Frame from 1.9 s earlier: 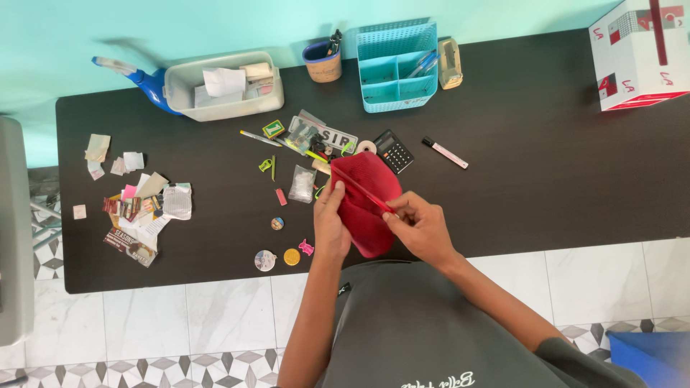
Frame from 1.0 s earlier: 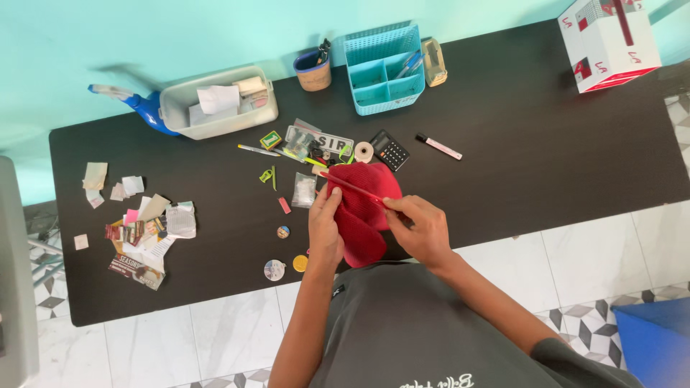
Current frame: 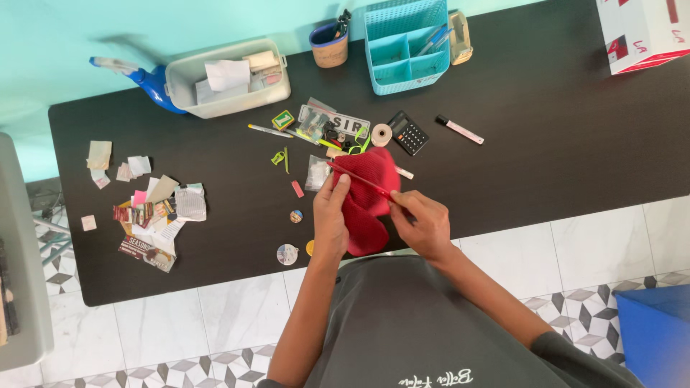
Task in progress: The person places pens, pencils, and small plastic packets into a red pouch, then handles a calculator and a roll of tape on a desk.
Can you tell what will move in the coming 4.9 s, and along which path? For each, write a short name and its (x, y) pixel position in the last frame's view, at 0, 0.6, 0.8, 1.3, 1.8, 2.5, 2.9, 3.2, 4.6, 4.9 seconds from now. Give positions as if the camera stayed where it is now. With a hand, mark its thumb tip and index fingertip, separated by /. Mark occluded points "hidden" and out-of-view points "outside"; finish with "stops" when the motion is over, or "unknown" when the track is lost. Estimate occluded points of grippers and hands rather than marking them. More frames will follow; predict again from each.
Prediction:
red cloth: (365, 200) (379, 193) (368, 187) (373, 185) (378, 189) (406, 195) (441, 179) (450, 172) (448, 174) (433, 187)
red pen: (361, 180) (360, 170) (366, 176) (364, 168) (357, 156) (417, 129) (484, 40) (474, 35) (455, 37) (449, 41)
left hand: (343, 179)/(351, 166) (366, 173)/(375, 170) (354, 169)/(361, 163) (348, 159)/(359, 154) (365, 165)/(376, 160) (394, 171)/(400, 167) (436, 159)/(440, 158) (449, 153)/(450, 151) (441, 157)/(445, 154) (413, 176)/(420, 168)
right hand: (390, 201)/(393, 192) (393, 195)/(390, 190) (396, 198)/(395, 193) (396, 193)/(393, 188) (382, 182)/(384, 172) (439, 140)/(440, 130) (494, 43)/(495, 35) (478, 31)/(477, 22) (460, 34)/(461, 24) (458, 54)/(457, 39)

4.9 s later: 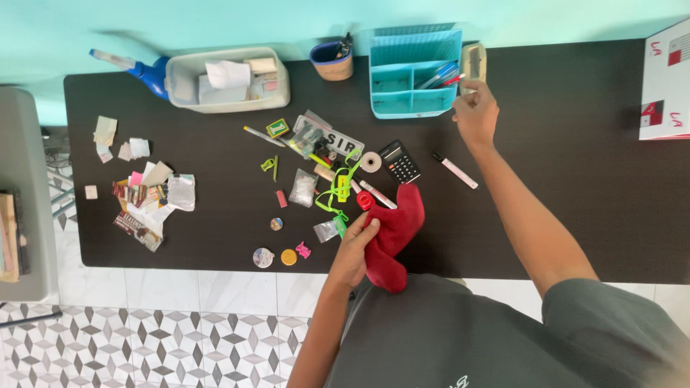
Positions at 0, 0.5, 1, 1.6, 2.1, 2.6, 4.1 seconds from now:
red cloth: (392, 235) (328, 253) (281, 247) (275, 258) (292, 240) (347, 230) (337, 226)
yellow highlighter pen: (310, 154) (310, 154) (310, 154) (310, 154) (338, 172) (370, 212) (324, 208)
left hand: (374, 220)/(385, 212) (303, 237)/(316, 230) (252, 240)/(270, 231) (246, 257)/(263, 246) (248, 239)/(273, 226) (313, 209)/(335, 201) (316, 213)/(337, 201)
right hand: (457, 98)/(460, 82) (374, 178)/(372, 173) (359, 189)/(361, 180) (325, 162)/(329, 156) (343, 173)/(351, 172) (395, 229)/(383, 226) (338, 243)/(341, 238)

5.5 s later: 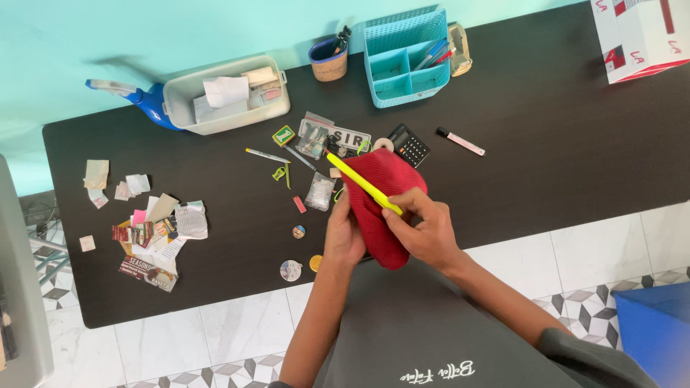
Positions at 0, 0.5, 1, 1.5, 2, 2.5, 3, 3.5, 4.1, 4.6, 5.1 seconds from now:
red cloth: (379, 203) (361, 192) (363, 187) (371, 188) (367, 197) (366, 202) (371, 210) (363, 198) (395, 218) (396, 226) (394, 228)
yellow highlighter pen: (363, 183) (354, 191) (361, 190) (358, 189) (356, 182) (353, 177) (357, 177) (342, 193) (366, 198) (357, 193) (361, 187)
left hand: (345, 186)/(364, 177) (321, 186)/(337, 171) (324, 187)/(338, 170) (334, 186)/(345, 169) (343, 189)/(353, 174) (346, 189)/(356, 172) (352, 189)/(367, 180) (353, 195)/(351, 179) (378, 208)/(377, 181) (364, 200)/(376, 193) (368, 191)/(379, 191)
right hand: (388, 211)/(393, 203) (380, 217)/(383, 208) (388, 211)/(392, 204) (385, 220)/(388, 209) (385, 209)/(382, 198) (386, 203)/(380, 199) (383, 203)/(382, 195) (409, 189)/(403, 179) (390, 222)/(386, 190) (394, 222)/(386, 202) (392, 220)/(390, 192)

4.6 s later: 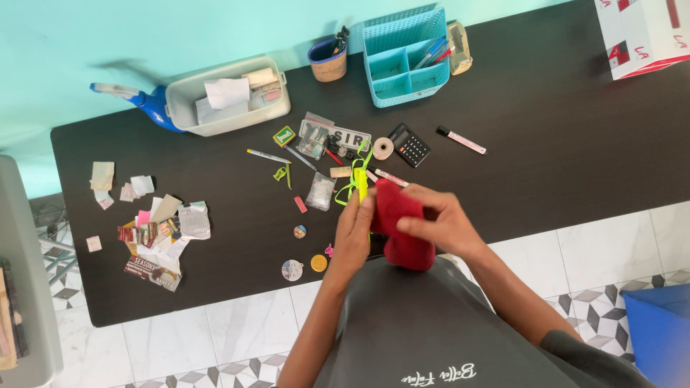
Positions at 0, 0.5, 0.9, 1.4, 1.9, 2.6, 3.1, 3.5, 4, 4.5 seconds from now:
red cloth: (401, 224) (400, 227) (419, 218) (412, 218) (416, 216) (421, 198) (413, 216) (416, 217) (413, 221) (418, 216)
yellow highlighter pen: (362, 192) (366, 185) (360, 199) (381, 201) (388, 187) (382, 191) (387, 179) (387, 178) (386, 187) (385, 184)
left hand: (370, 198)/(381, 191) (373, 190)/(384, 189) (359, 203)/(369, 181) (371, 213)/(385, 190) (375, 202)/(385, 191) (375, 205)/(384, 186) (372, 201)/(378, 185) (369, 200)/(380, 187) (382, 211)/(367, 171) (377, 202)/(362, 167)
right hand: (399, 220)/(391, 200) (397, 219)/(395, 190) (418, 208)/(415, 178) (395, 232)/(385, 182) (409, 222)/(386, 180) (401, 193)/(396, 161) (394, 219)/(384, 184) (396, 219)/(387, 184) (394, 227)/(382, 192) (394, 217)/(383, 181)

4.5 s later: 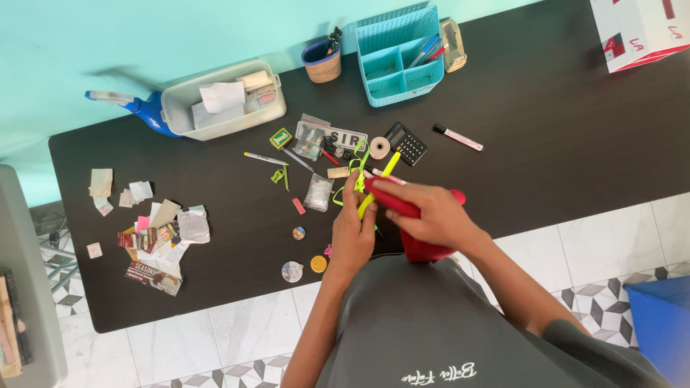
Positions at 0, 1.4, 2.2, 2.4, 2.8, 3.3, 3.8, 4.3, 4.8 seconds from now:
red cloth: (413, 214) (416, 206) (401, 217) (417, 197) (397, 215) (396, 221) (423, 206) (416, 217) (421, 204)
yellow highlighter pen: (378, 184) (377, 184) (380, 182) (376, 193) (380, 184) (382, 184) (378, 193) (352, 185) (383, 194)
left hand: (371, 203)/(355, 168) (364, 198)/(366, 191) (363, 198)/(371, 195) (362, 199)/(373, 197) (362, 193)/(371, 195) (362, 193)/(372, 196) (368, 198)/(371, 201) (354, 193)/(367, 188) (374, 207)/(387, 198)
right hand: (389, 217)/(376, 181) (391, 205)/(382, 170) (387, 222)/(375, 184) (394, 194)/(393, 157) (383, 222)/(375, 185) (385, 223)/(371, 188) (392, 190)/(396, 167) (398, 209)/(391, 181) (403, 201)/(391, 169)

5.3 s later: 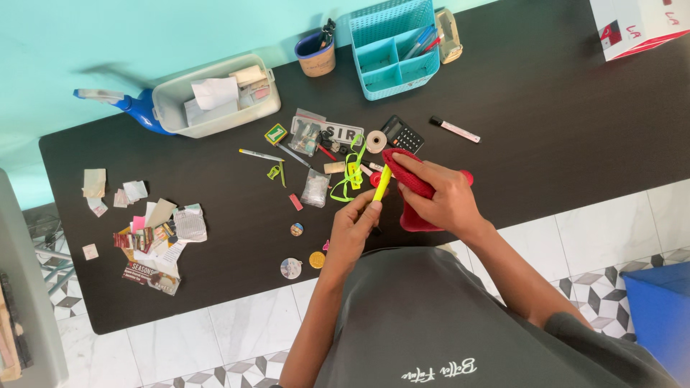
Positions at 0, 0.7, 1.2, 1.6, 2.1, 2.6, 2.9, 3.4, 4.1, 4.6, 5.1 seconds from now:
red cloth: (418, 192) (416, 212) (421, 204) (415, 206) (414, 211) (422, 202) (414, 208) (417, 206) (427, 203) (427, 209) (429, 203)
yellow highlighter pen: (382, 185) (378, 190) (377, 189) (376, 189) (367, 194) (368, 191) (382, 186) (375, 182) stops
left hand: (378, 205)/(386, 194) (377, 201)/(372, 183) (377, 203)/(372, 183) (376, 201)/(371, 182) (369, 196)/(362, 192) (363, 202)/(360, 196) (359, 200)/(363, 186) (359, 198)/(370, 182) (361, 198)/(370, 180) (362, 199)/(368, 180) (369, 199)/(368, 176)
right hand: (401, 189)/(396, 157) (396, 209)/(382, 176) (398, 197)/(387, 166) (393, 201)/(382, 169) (390, 208)/(377, 173) (400, 190)/(394, 160) (394, 207)/(383, 173) (399, 202)/(387, 169) (409, 190)/(403, 162) (408, 195)/(398, 168) (408, 191)/(401, 163)

